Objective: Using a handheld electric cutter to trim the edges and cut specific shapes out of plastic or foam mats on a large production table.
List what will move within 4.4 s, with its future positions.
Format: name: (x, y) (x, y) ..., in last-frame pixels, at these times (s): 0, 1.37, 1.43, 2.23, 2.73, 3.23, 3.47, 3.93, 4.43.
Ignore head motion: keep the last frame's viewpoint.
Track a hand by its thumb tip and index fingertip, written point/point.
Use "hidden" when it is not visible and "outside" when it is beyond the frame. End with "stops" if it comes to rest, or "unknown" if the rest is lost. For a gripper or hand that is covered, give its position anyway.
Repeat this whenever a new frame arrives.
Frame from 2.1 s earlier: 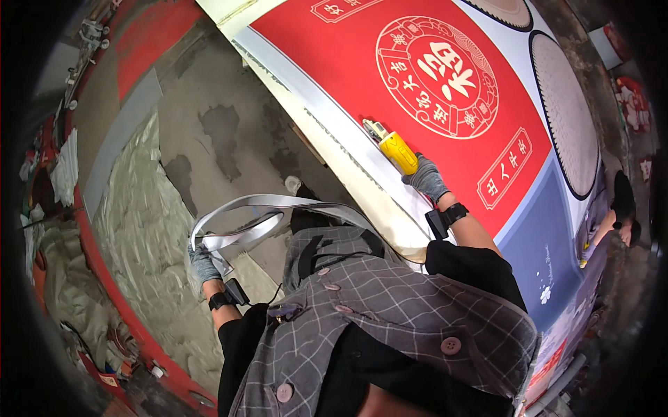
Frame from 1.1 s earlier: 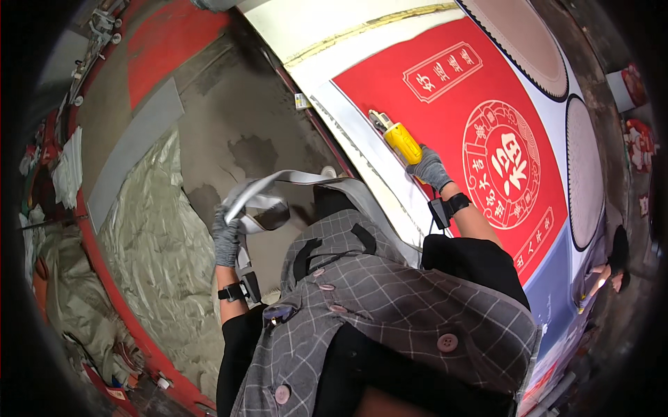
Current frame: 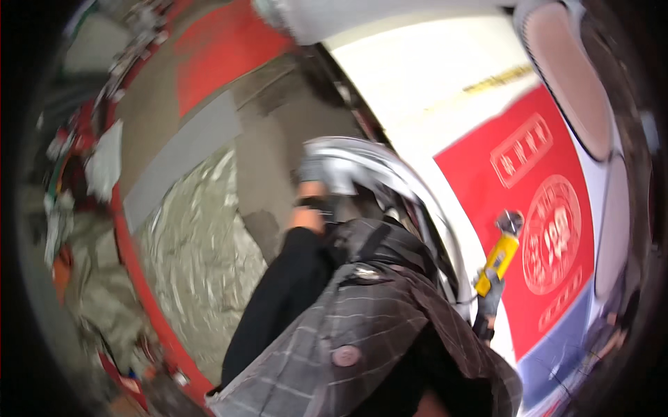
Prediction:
yellow electric cutter: (499, 255) (414, 330) (417, 344) (425, 384) (453, 384) (481, 379) (493, 383) outside outside
left hand: (331, 173)/(332, 173) (336, 203)/(342, 195) (345, 211)/(349, 206) (447, 256)/(453, 255) (497, 294)/(493, 304) (496, 291)/(492, 305) (499, 294)/(496, 305) (515, 329)/(511, 337) (518, 331)/(515, 335)
right hand: (490, 271)/(488, 267) (395, 343)/(401, 331) (398, 351)/(404, 340) (416, 383)/(417, 379) (445, 385)/(445, 380) (474, 383)/(471, 377) (487, 389)/(486, 381) outside outside

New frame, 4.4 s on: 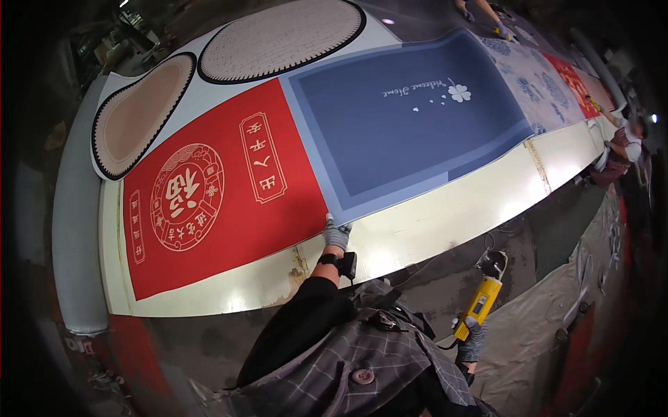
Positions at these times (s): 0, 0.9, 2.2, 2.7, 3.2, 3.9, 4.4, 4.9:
yellow electric cutter: (482, 299) (480, 243) hidden (455, 25) (466, 54) (517, 161) (487, 192) (510, 204)
left hand: (327, 213)/(336, 214) (325, 217)/(336, 232) (353, 120)/(346, 132) (402, 117)/(382, 112) (406, 118)/(386, 109) (393, 217)/(376, 205) (344, 251)/(329, 252) (353, 216)/(361, 228)
right hand: (470, 318)/(473, 309) (470, 275)/(471, 258) outside (474, 28)/(467, 20) (477, 63)/(475, 61) (526, 181)/(515, 178) (500, 216)/(486, 209) (514, 228)/(505, 220)

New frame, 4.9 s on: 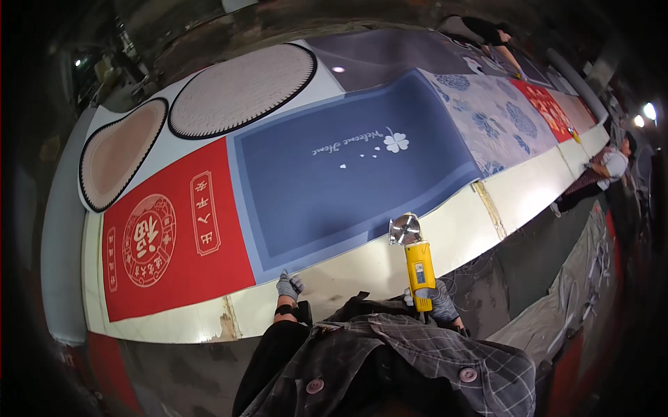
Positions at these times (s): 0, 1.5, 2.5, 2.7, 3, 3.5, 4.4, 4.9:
yellow electric cutter: (419, 265) (491, 239) (504, 211) (500, 208) (499, 203) (496, 197) (486, 166) (476, 146)
red and blue printed mat sheet: (240, 208) (266, 199) (329, 162) (339, 158) (346, 156) (350, 150) (364, 138) (363, 131)
left hand: (282, 268)/(287, 280) (408, 227)/(412, 235) (461, 188)/(463, 197) (460, 182)/(465, 191) (460, 182)/(465, 191) (461, 182)/(465, 191) (465, 184)/(467, 191) (466, 188)/(470, 197)
right hand: (419, 292)/(414, 282) (489, 258)/(492, 257) (507, 227)/(507, 223) (504, 223)/(505, 219) (503, 219)/(503, 214) (502, 212)/(501, 207) (493, 181)/(492, 178) (481, 160)/(481, 158)

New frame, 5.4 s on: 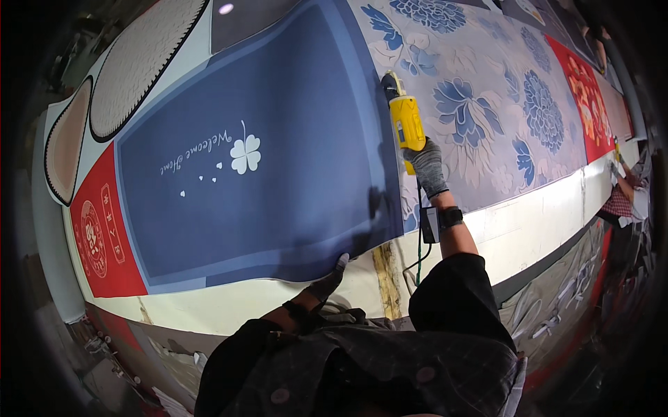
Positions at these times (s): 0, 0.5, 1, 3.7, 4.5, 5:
yellow electric cutter: (405, 120) (394, 78) (385, 46) (450, 67) stops
red and blue printed mat sheet: (125, 219) (124, 212) (127, 204) (105, 250) (115, 243) (117, 235)
left hand: (345, 256)/(344, 249) (330, 263)/(326, 250) (329, 265)/(325, 253) (130, 321)/(129, 316) (129, 291)/(133, 287) (137, 297)/(147, 293)
right hand: (399, 150)/(408, 141) (389, 109)/(397, 101) (380, 74)/(388, 67) (281, 247)/(282, 260) (269, 283)/(281, 268) (274, 291)/(282, 288)

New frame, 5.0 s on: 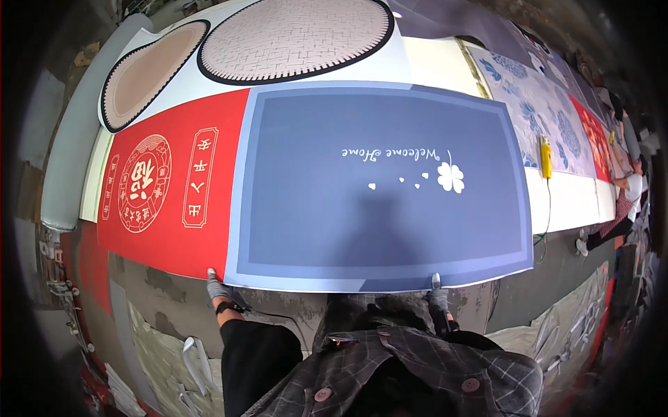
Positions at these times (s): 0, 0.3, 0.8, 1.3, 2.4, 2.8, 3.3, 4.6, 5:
yellow electric cutter: (546, 157) (546, 157) (546, 157) (546, 157) (560, 120) (537, 93) (463, 55) (441, 79) (428, 80)
red and blue printed mat sheet: (238, 182) (251, 175) (237, 168) (240, 166) (240, 166) (240, 166) (240, 166) (240, 166) (243, 157)
left hand: (209, 267)/(222, 265) (226, 260)/(235, 260) (231, 239)/(218, 247) (404, 153)/(392, 135) (398, 153)/(384, 137) (400, 147)/(385, 132) (321, 124)/(302, 119) (315, 130)/(299, 123) (317, 131)/(299, 124)
right hand: (436, 275)/(432, 277) (444, 275)/(445, 270) (451, 280)/(460, 285) (551, 187)/(563, 190) (565, 129)/(550, 124) (539, 107)/(528, 97) (481, 70)/(480, 59) (460, 81)/(453, 73) (448, 84)/(442, 76)

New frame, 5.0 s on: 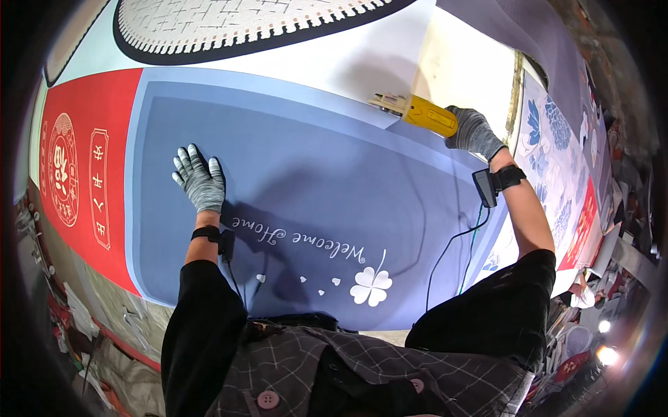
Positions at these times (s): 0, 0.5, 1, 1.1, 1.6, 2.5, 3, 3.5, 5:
yellow electric cutter: (422, 113) (344, 80) (262, 58) (246, 55) (177, 51) (109, 56) (86, 61) (75, 67) hidden
red and blue printed mat sheet: (132, 182) (126, 174) (119, 173) (117, 174) (152, 170) (76, 177) (49, 164) (45, 138) hidden
left hand: (213, 159)/(190, 146) (219, 159)/(194, 146) (236, 161)/(210, 142) (238, 164)/(214, 143) (90, 153)/(81, 150) (87, 154)/(79, 149) (93, 156)/(90, 139) (65, 132)/(65, 123) (50, 135)/(46, 134)
right hand: (449, 140)/(448, 118) (375, 110)/(378, 88) (296, 81)/(302, 58) (277, 77)/(284, 56) (203, 65)/(202, 47) (121, 62)/(127, 48) (95, 66)/(99, 56) (80, 71)/(85, 61) unknown

